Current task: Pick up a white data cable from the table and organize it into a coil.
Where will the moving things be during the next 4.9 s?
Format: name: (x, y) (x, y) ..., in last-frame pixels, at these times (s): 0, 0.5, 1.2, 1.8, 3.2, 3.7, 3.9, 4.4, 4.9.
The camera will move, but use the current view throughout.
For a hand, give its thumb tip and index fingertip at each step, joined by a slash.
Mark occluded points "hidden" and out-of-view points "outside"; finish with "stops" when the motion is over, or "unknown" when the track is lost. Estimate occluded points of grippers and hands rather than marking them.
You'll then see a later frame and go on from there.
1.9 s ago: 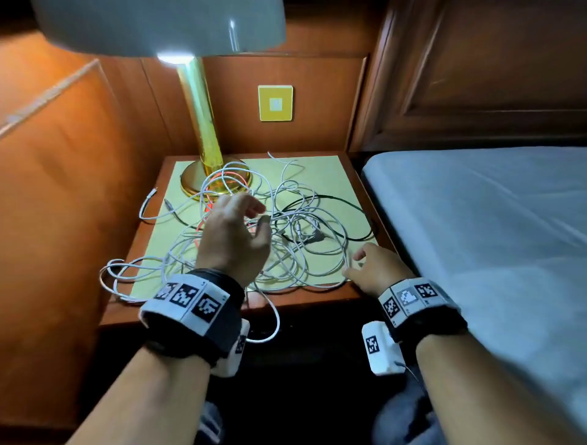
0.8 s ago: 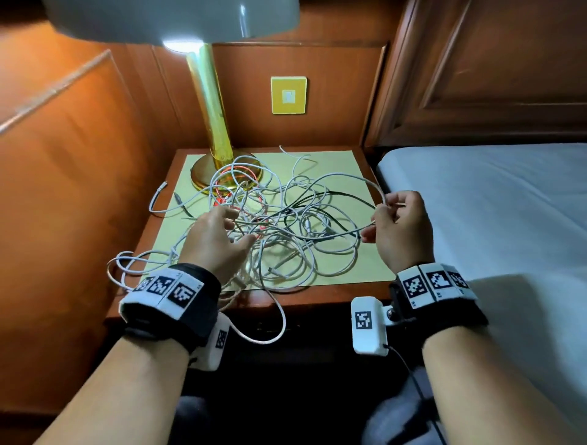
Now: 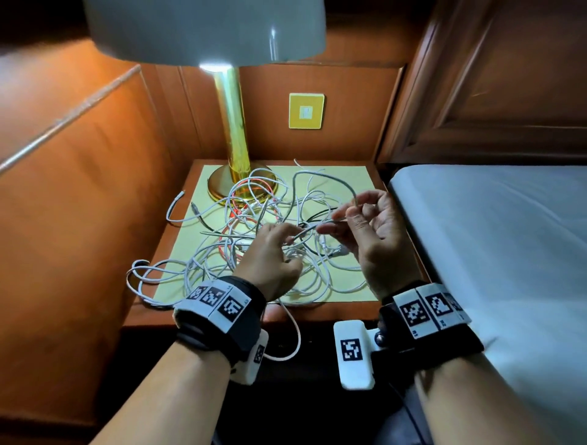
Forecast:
white data cable: (321, 197) (315, 211) (332, 210) (361, 214) (273, 169) (300, 210) (315, 197) (336, 195) (331, 192)
left hand: (295, 255)/(303, 229) (302, 251)/(284, 197) (308, 246)/(314, 242) (282, 245)/(271, 219) (270, 200)/(263, 195) (280, 203)/(279, 197) (256, 202)/(254, 198) (295, 252)/(289, 233) (243, 204)/(244, 201)
right hand: (351, 210)/(352, 205) (343, 216)/(344, 209) (317, 235)/(320, 231) (384, 208)/(377, 211) (308, 236)/(322, 210) (298, 223)/(297, 232) (334, 208)/(326, 218) (367, 198)/(356, 204) (372, 199)/(362, 204)

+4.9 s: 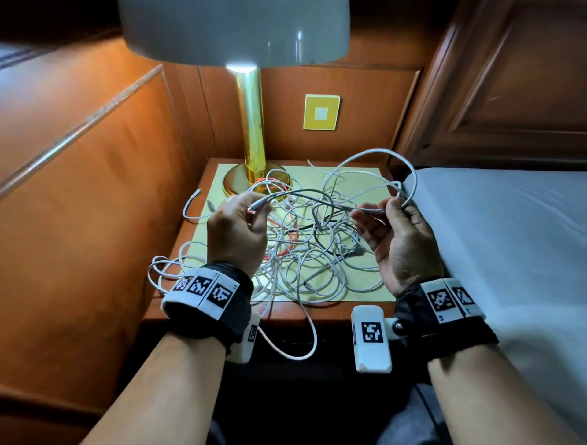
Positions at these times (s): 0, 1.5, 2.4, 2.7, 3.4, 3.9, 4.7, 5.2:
white data cable: (353, 193) (393, 194) (348, 200) (370, 192) (442, 219) (488, 390) outside (200, 412)
white data cable: hidden hidden hidden hidden (411, 247) (436, 435) outside outside
left hand: (265, 203)/(266, 200) (291, 265)/(284, 234) (271, 249)/(270, 237) (194, 204)/(202, 208) (311, 303)/(309, 238) (309, 385)/(319, 392) outside (189, 303)/(192, 300)
right hand: (393, 200)/(384, 205) (401, 210)/(382, 217) (374, 202)/(383, 207) (415, 195)/(403, 202) (460, 206)/(472, 222) outside (301, 415)/(318, 320) (348, 301)/(361, 332)

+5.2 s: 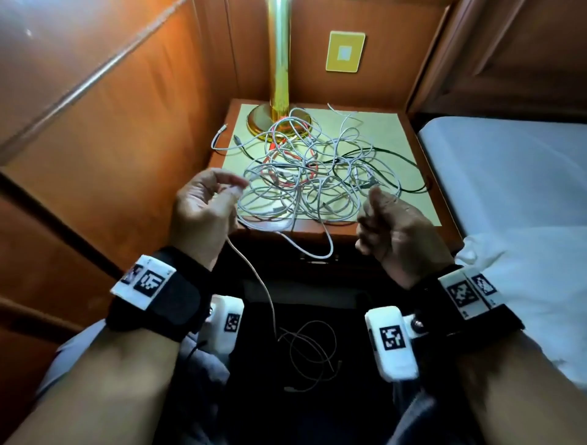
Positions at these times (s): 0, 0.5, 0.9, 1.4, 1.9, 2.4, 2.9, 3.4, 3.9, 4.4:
white data cable: (249, 264) (258, 266) (309, 181) (298, 228) (294, 228) (294, 224) (307, 233) (313, 235) (318, 238) (312, 235)
left hand: (238, 188)/(241, 185) (273, 208)/(272, 198) (266, 208)/(268, 208) (296, 228)/(301, 211) (278, 208)/(276, 232) (278, 200)/(274, 228) (296, 207)/(291, 233) (308, 226)/(304, 241) (305, 225)/(312, 234) (304, 220)/(311, 215)
right hand: (369, 188)/(376, 215) (332, 207)/(341, 237) (388, 184)/(367, 177) (313, 221)/(309, 242) (323, 223)/(307, 212) (321, 224)/(313, 212) (316, 238)/(316, 233) (327, 227)/(325, 231) (326, 222)/(327, 225) (325, 239)/(322, 233)

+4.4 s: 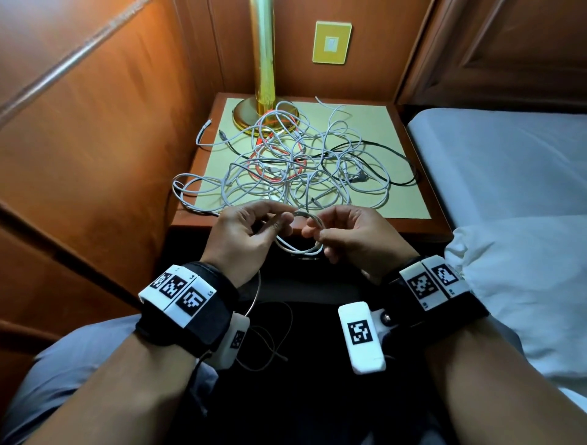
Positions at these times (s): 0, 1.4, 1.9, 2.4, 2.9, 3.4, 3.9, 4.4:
white data cable: (299, 231) (302, 235) (299, 239) (303, 227) (314, 210) (331, 198) (302, 242) (298, 241)
left hand: (291, 216)/(297, 211) (290, 221)/(292, 221) (294, 216)/(294, 222) (289, 211)/(285, 208) (280, 204)/(278, 211) (293, 230)/(293, 229) (292, 221)/(288, 217) (296, 213)/(286, 239)
right hand: (313, 235)/(310, 229) (315, 224)/(313, 233) (309, 221)/(310, 236) (324, 209)/(321, 224) (341, 194)/(333, 207) (340, 196)/(326, 214) (311, 222)/(308, 248) (307, 215)/(310, 239)

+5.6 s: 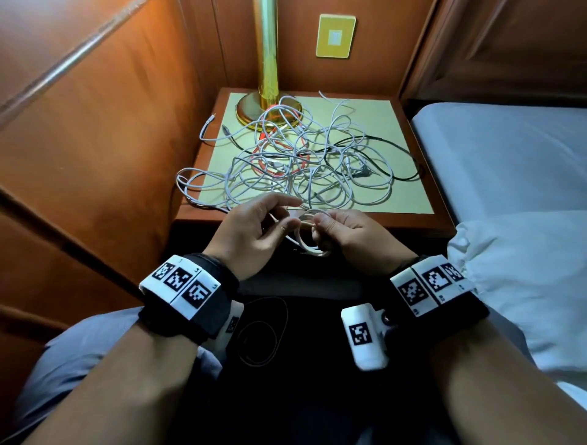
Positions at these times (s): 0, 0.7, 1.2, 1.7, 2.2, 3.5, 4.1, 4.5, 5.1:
white data cable: (310, 233) (318, 226) (306, 226) (311, 219) (306, 215) (309, 207) (306, 214) (299, 214) (316, 218)
left hand: (295, 219)/(300, 207) (287, 220)/(293, 216) (274, 197)/(280, 196) (285, 200)/(280, 202) (309, 226)/(288, 205) (285, 205)/(294, 200) (292, 215)/(306, 200) (303, 223)/(288, 211) (315, 248)/(318, 238)
right hand: (314, 216)/(317, 242) (330, 189)/(336, 217) (318, 194)/(326, 224) (320, 189)/(323, 221) (316, 190)/(318, 215) (330, 179)/(320, 207) (321, 186)/(316, 206) (315, 191)/(316, 211) (331, 180)/(323, 200)

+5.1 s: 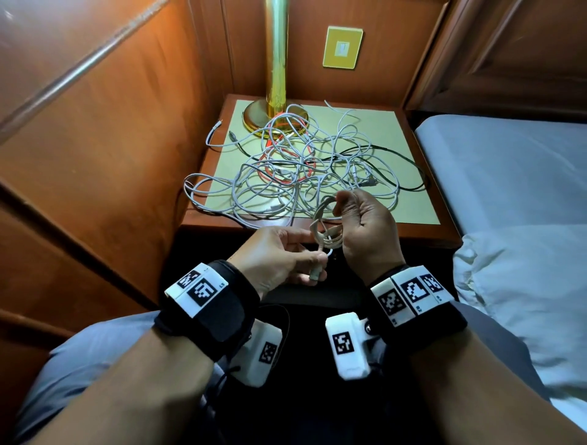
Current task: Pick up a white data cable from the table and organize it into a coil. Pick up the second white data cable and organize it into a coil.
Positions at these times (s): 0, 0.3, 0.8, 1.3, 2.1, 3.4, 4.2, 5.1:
white data cable: (327, 228) (326, 226) (320, 216) (390, 207) (421, 215) (419, 212) (419, 212) hidden
white data cable: (278, 326) (278, 326) (278, 326) (278, 326) (278, 326) (267, 321) (375, 268) (312, 166)
left hand: (326, 258)/(330, 248) (313, 234)/(308, 227) (308, 222)/(304, 217) (312, 238)/(314, 239) (317, 254)/(319, 261) (311, 335)/(297, 337) (288, 233)/(292, 231) (259, 201)/(266, 218)
right hand: (343, 190)/(334, 210) (337, 193)/(331, 221) (335, 206)/(329, 209) (400, 209)/(399, 207) (434, 215)/(447, 209) (328, 318)/(328, 313) (437, 231)/(434, 240) (368, 195)/(374, 214)

